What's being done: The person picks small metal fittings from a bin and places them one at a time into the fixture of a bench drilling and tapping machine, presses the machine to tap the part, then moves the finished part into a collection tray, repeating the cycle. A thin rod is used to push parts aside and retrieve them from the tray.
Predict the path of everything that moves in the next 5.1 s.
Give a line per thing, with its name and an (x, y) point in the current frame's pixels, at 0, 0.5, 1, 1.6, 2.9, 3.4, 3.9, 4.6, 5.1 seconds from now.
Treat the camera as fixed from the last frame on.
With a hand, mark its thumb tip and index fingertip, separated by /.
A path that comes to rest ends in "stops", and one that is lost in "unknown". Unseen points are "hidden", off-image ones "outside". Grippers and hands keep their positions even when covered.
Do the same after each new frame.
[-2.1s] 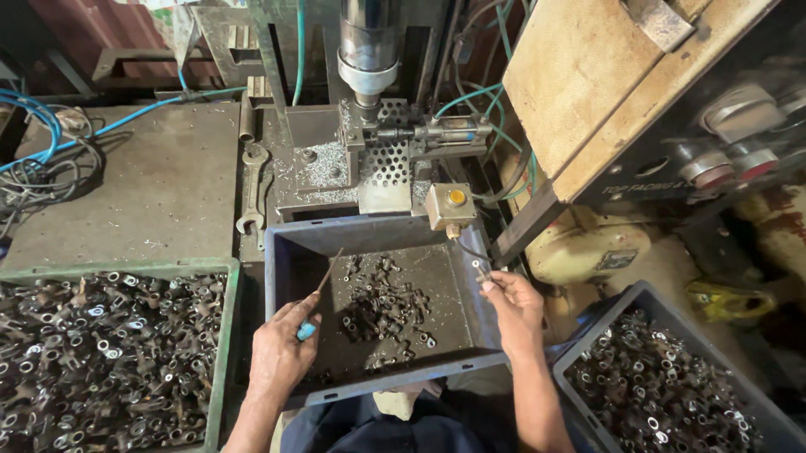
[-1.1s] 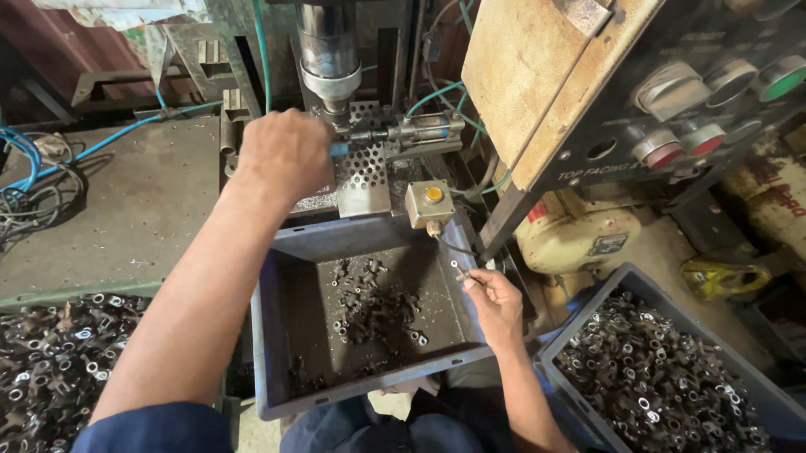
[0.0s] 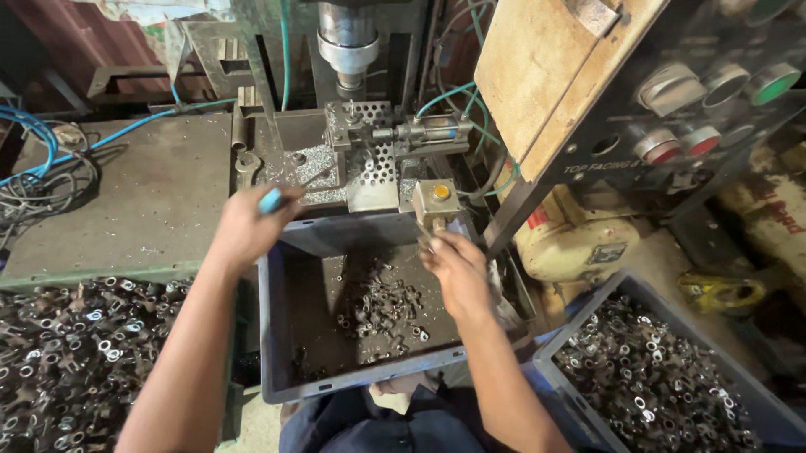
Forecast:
thin rod with blue handle: (300, 185) (113, 314) (112, 314) (105, 307) (309, 277) (306, 278) (303, 280) (307, 279) (302, 186)
small metal fitting: (424, 235) (364, 150) (366, 140) (353, 134) stops
small metal fitting: hidden hidden hidden hidden (419, 289) (370, 312) (398, 300) (431, 286) (474, 277)
left hand: (297, 206)/(296, 195) (135, 355)/(130, 343) (138, 344)/(130, 337) (135, 336)/(130, 327) (317, 306)/(313, 299) (316, 307)/(312, 300) (314, 306)/(310, 299) (310, 307)/(307, 288) (304, 194)/(303, 179)
right hand: (437, 245)/(434, 233) (377, 152)/(377, 149) (370, 145)/(370, 141) (431, 205)/(442, 190) (430, 293)/(421, 280) (401, 324)/(378, 299) unknown

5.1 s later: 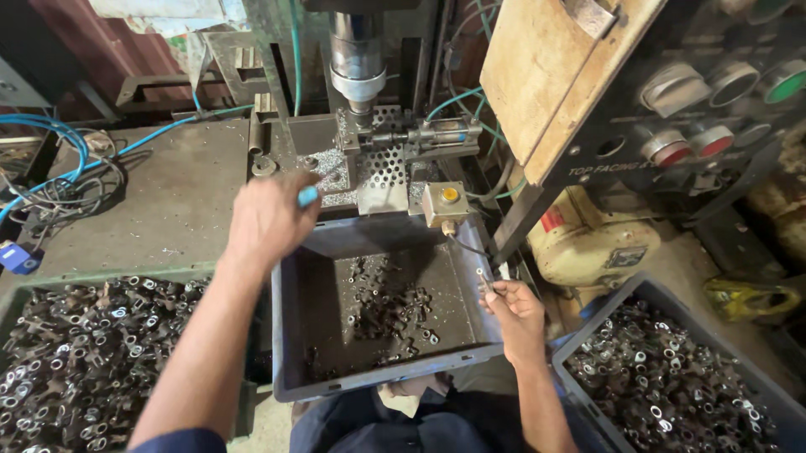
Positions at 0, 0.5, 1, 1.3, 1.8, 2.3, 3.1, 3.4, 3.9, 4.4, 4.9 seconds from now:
thin rod with blue handle: (315, 189) (363, 144) (367, 142) (370, 142) (319, 177) (323, 282) (326, 285) (327, 283) (322, 281) (227, 288) (150, 291)
small metal fitting: (485, 281) (483, 282) (483, 282) (481, 281) (473, 270) (373, 160) (376, 145) (364, 139) stops
left hand: (317, 197)/(315, 183) (341, 143)/(338, 145) (345, 142)/(342, 144) (347, 140)/(345, 142) (328, 190)/(332, 179) (324, 293)/(327, 277) (326, 297)/(329, 279) (326, 295)/(329, 279) (323, 291)/(323, 276) (238, 293)/(231, 278) (168, 326)/(165, 319)
right hand: (491, 295)/(493, 286) (485, 301)/(489, 291) (485, 299)/(488, 290) (484, 298)/(486, 290) (479, 279)/(480, 269) (394, 160)/(394, 157) (393, 144)/(394, 146) (393, 153)/(391, 142) (436, 197)/(446, 176) (445, 249)/(468, 208) (469, 304)/(483, 279)

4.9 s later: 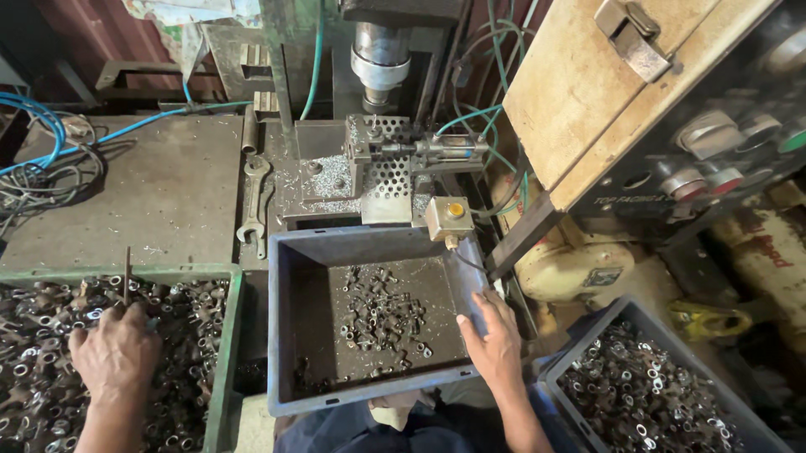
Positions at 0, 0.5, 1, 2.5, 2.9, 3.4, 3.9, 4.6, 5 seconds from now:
thin rod with blue handle: (127, 291) (125, 284) (324, 289) (312, 292) (312, 289) (306, 285) (323, 185) (363, 153) (317, 277)
small metal fitting: hidden hidden (350, 331) (494, 283) (498, 283) (478, 283) (473, 289) (471, 289) (428, 232)
left hand: (144, 329)/(140, 321) (125, 328)/(126, 323) (326, 336)/(325, 324) (314, 321)/(313, 309) (314, 320)/(313, 306) (309, 310)/(300, 288) (327, 195)/(327, 183) (355, 171)/(354, 164) (313, 291)/(314, 277)
right hand: (463, 318)/(478, 293) (465, 319)/(477, 298) (376, 339)/(364, 316) (492, 297)/(496, 284) (499, 295)/(504, 286) (481, 293)/(483, 285) (473, 300)/(474, 291) (471, 300)/(472, 292) (437, 242)/(432, 229)

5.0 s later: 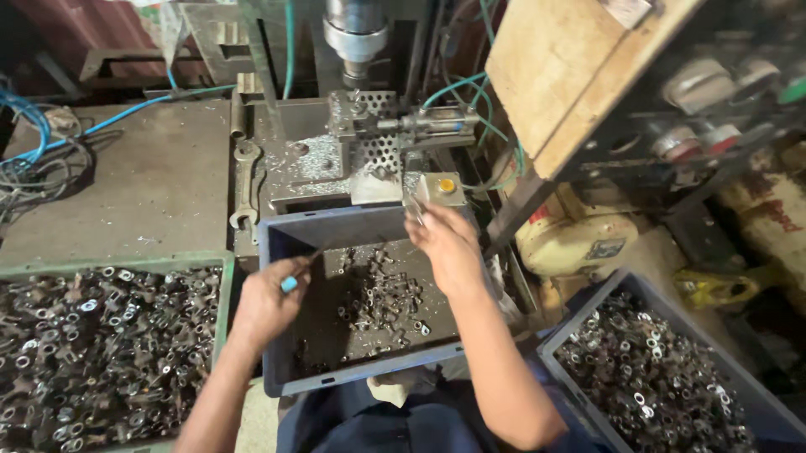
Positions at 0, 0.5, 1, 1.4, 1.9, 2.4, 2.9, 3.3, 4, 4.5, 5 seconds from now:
thin rod with blue handle: (310, 260) (311, 278) (302, 261) (165, 271) (126, 296) (151, 305) (349, 275) (310, 282) (308, 292) (313, 307) (306, 292)
small metal fitting: (417, 209) (375, 132) (359, 125) stops
small metal fitting: hidden hidden hidden hidden hidden (174, 326) (373, 309) (433, 289) (479, 273) (480, 262) (471, 259)
left hand: (306, 274)/(307, 260) (310, 290)/(313, 272) (302, 283)/(298, 267) (175, 298)/(172, 282) (151, 325)/(146, 323) (182, 324)/(176, 316) (361, 315)/(358, 303) (317, 315)/(315, 307) (314, 323)/(311, 315) (317, 344)/(315, 332) (312, 318)/(298, 300)
right hand: (430, 220)/(425, 207) (384, 135)/(385, 133) (422, 192)/(432, 170) (432, 204)/(445, 187) (460, 298)/(472, 275) (440, 308)/(445, 285) (367, 322)/(361, 296) (425, 299)/(423, 282) (475, 276)/(477, 272) (485, 273)/(487, 260) (477, 270)/(479, 261)

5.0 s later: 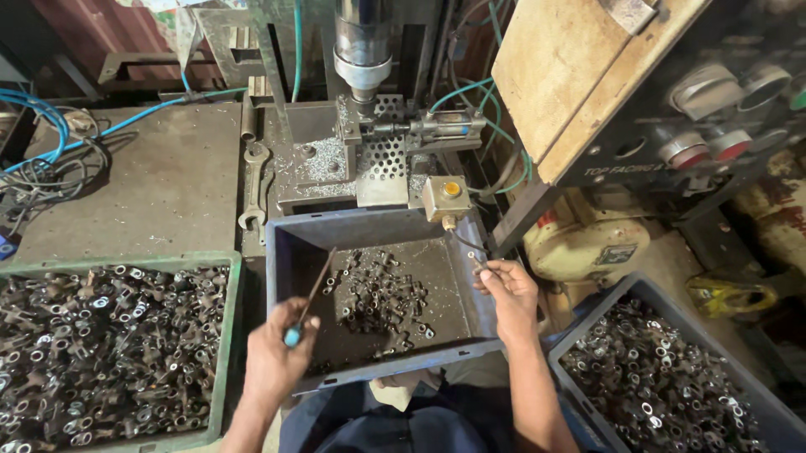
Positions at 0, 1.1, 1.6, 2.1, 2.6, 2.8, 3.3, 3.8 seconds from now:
thin rod with blue handle: (312, 293) (366, 137) (369, 133) (170, 263) (128, 331) (129, 333) (127, 329) (103, 348)
small metal fitting: (477, 263) (476, 268) (474, 267) (417, 215) (381, 141) (381, 133) (367, 128) (367, 128)
left hand: (318, 319)/(305, 300) (345, 139)/(341, 138) (348, 145)/(345, 142) (181, 296)/(177, 277) (164, 370)/(156, 362) (163, 372)/(154, 363) (163, 373)/(152, 365) (137, 381)/(128, 366)
right hand: (484, 274)/(486, 266) (478, 279)/(480, 271) (478, 277)/(479, 269) (434, 225)/(428, 213) (392, 140)/(394, 138) (388, 135)/(388, 130) (432, 198)/(444, 170) (435, 234)/(453, 203)

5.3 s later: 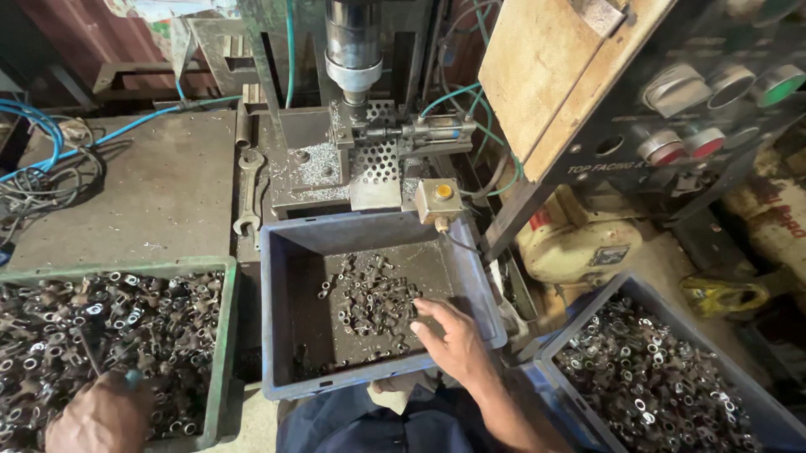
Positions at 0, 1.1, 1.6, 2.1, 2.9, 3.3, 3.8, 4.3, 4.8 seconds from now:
thin rod with blue handle: (94, 365) (310, 303) (310, 305) (300, 286) (351, 141) (364, 144) (307, 183) (286, 309) (287, 311)
small metal fitting: hidden (448, 283) (492, 263) (452, 278) (406, 292) (406, 293) (398, 252) (380, 149) (381, 137)
left hand: (136, 373)/(129, 383) (313, 347)/(315, 328) (314, 343)/(314, 329) (307, 309)/(293, 290) (332, 145)/(332, 141) (341, 141)/(336, 146) (305, 203)/(300, 189) (287, 340)/(284, 324) (289, 339)/(287, 324)
right hand: (414, 326)/(416, 302) (456, 284)/(453, 273) (495, 276)/(501, 262) (470, 282)/(466, 279) (425, 296)/(419, 292) (424, 296)/(419, 293) (414, 259)/(406, 250) (388, 149)/(387, 147) (384, 136)/(384, 136)

